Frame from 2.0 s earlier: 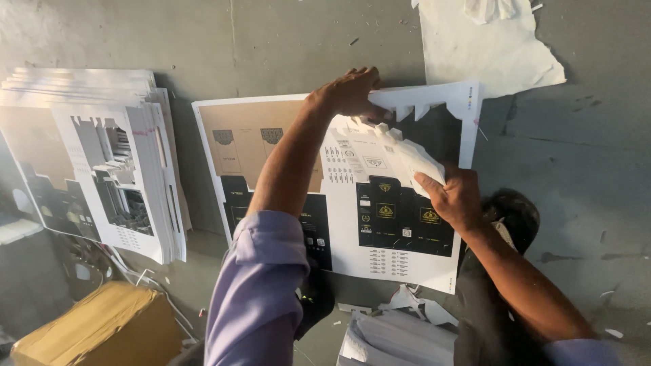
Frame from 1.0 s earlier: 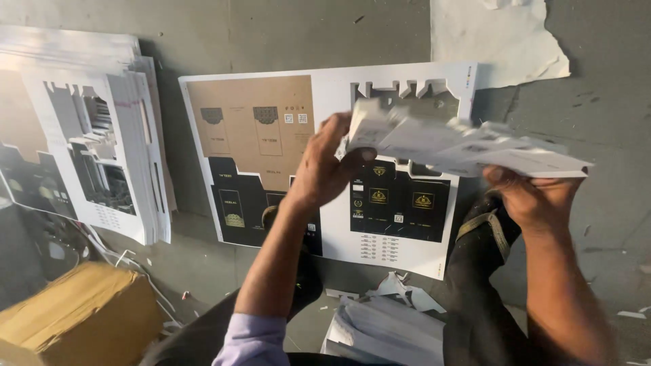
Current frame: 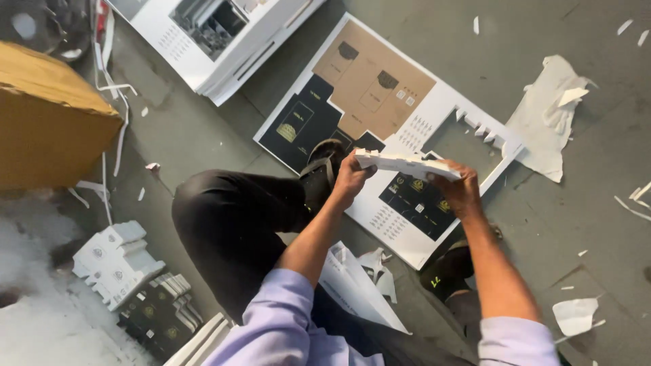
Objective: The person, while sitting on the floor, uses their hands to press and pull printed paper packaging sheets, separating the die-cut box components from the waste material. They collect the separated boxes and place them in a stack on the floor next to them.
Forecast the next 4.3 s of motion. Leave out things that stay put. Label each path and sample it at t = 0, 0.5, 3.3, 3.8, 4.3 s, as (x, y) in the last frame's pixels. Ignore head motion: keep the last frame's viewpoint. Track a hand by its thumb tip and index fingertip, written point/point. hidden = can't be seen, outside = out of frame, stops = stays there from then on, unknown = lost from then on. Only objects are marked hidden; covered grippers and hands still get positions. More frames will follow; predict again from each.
bundle of white die-cut box blanks: (407, 165) (405, 189) (163, 224) (140, 223) (140, 223)
stack of printed sheets with cut-out windows: (384, 137) (384, 137) (384, 137) (408, 109) (411, 107)
left hand: (377, 167)/(374, 157) (372, 169)/(372, 167) (136, 250)/(138, 249) (129, 158)/(118, 155) (460, 152)/(472, 135)
right hand: (423, 177)/(426, 166) (403, 178)/(409, 171) (431, 178)/(426, 174) (463, 198)/(478, 199) (480, 187)/(497, 196)

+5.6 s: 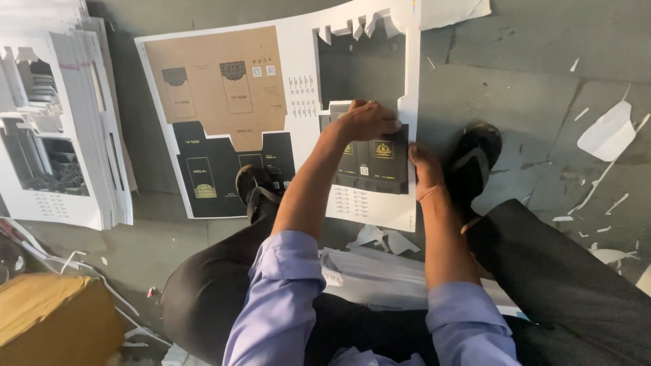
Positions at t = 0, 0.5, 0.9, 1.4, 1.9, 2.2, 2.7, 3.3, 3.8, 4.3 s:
stack of printed sheets with cut-out windows: (290, 124) (294, 128) (295, 126) (293, 123) (298, 131) (297, 132) (297, 132) (297, 132) (292, 134) (295, 139)
left hand: (398, 126)/(388, 131) (397, 128)/(390, 128) (403, 127)/(398, 125) (389, 169)/(397, 151) (376, 187)/(377, 176) (386, 174)/(389, 160) (379, 170)/(392, 155) (364, 131)/(361, 110) (361, 128)/(361, 122) (356, 108)/(357, 107)
right hand: (414, 148)/(403, 150) (402, 148)/(391, 144) (405, 145)/(397, 150) (407, 150)/(399, 160) (396, 140)/(396, 148) (417, 140)/(429, 136) (366, 144)/(380, 137) (350, 152)/(362, 137) (346, 153)/(363, 142) (344, 171)/(357, 172)

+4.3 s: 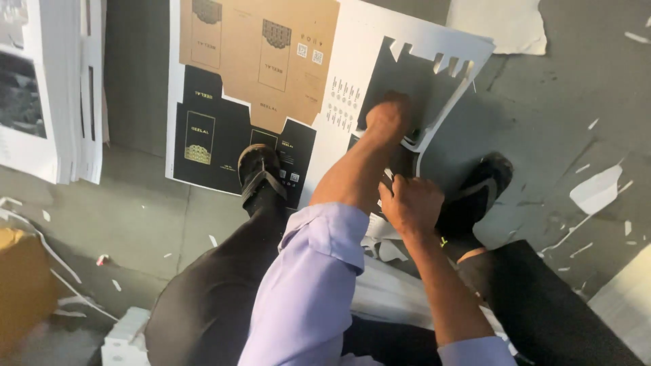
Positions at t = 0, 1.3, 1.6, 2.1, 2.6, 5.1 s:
bundle of black die-cut box blanks: (392, 168) (381, 172) (377, 190) (549, 200) (474, 171) (205, 336)
stack of printed sheets with cut-out windows: (317, 120) (301, 115) stops
left hand: (403, 111)/(403, 109) (363, 127)/(359, 77) (359, 126)/(362, 74) (360, 116)/(364, 64) (378, 272)/(384, 204) outside
right hand: (383, 183)/(398, 189) (363, 144)/(374, 140) (350, 170)/(370, 178) (589, 252)/(606, 258) (534, 257)/(524, 195) unknown

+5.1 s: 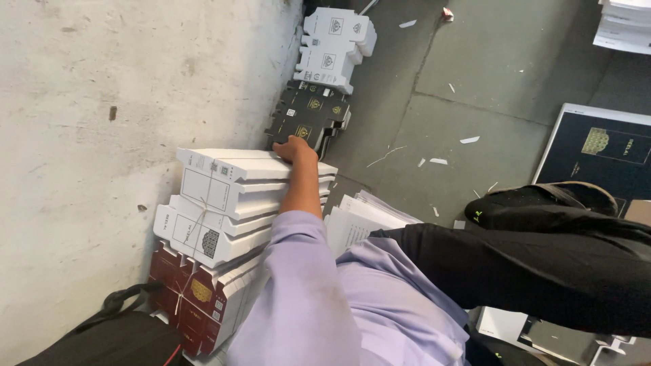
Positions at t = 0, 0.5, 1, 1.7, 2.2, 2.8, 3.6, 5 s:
bundle of black die-cut box blanks: (308, 115) (305, 132) (294, 151) stops
stack of printed sheets with cut-out windows: (605, 183) (605, 183) (605, 183) (594, 242) (595, 245) (592, 246) (600, 245) outside
left hand: (289, 135)/(289, 135) (302, 166)/(291, 164) (316, 148)/(327, 132) (338, 159)/(344, 145) (475, 164)/(472, 153) (531, 169)/(517, 166) (536, 169)/(530, 166) (619, 160)/(599, 148)

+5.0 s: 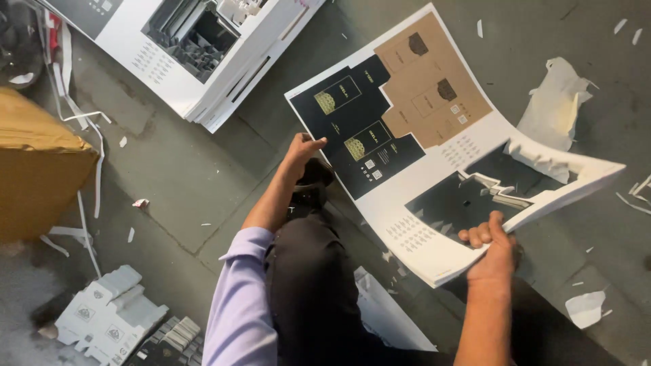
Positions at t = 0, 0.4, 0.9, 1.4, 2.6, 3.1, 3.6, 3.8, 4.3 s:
stack of printed sheets with cut-out windows: (429, 155) (431, 142) (413, 159) (381, 175) (83, 15) (279, 9) stops
left hand: (322, 138)/(311, 137) (348, 130)/(339, 121) (351, 146)/(341, 128) (340, 144)/(325, 118) (232, 206)/(187, 192) (233, 200)/(186, 182) (215, 161)/(203, 160) (263, 141)/(256, 133) (379, 145)/(381, 131)
right hand: (501, 215)/(494, 217) (495, 225)/(490, 226) (479, 244)/(476, 251) (466, 252)/(475, 246) (203, 48)/(212, 46) (235, 109)/(247, 96) (473, 258)/(478, 231) (509, 298)/(516, 265) outside

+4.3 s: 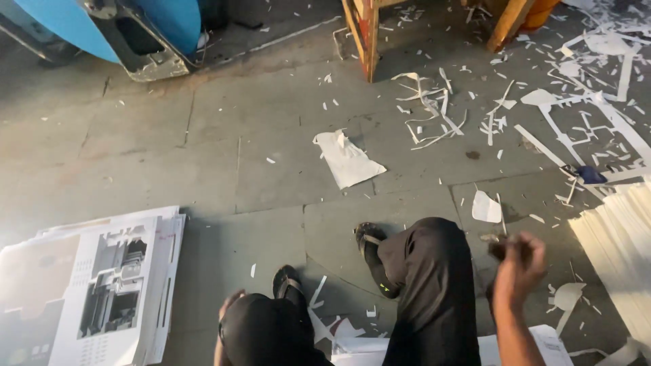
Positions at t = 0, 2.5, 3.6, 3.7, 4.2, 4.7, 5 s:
stack of intact printed sheets: hidden hidden (303, 262) (315, 268) stops
left hand: (240, 294)/(238, 286) outside (254, 332)/(255, 334) (252, 353)/(248, 359) (265, 354)/(247, 354) (265, 325)/(248, 319) (259, 320)/(245, 304)

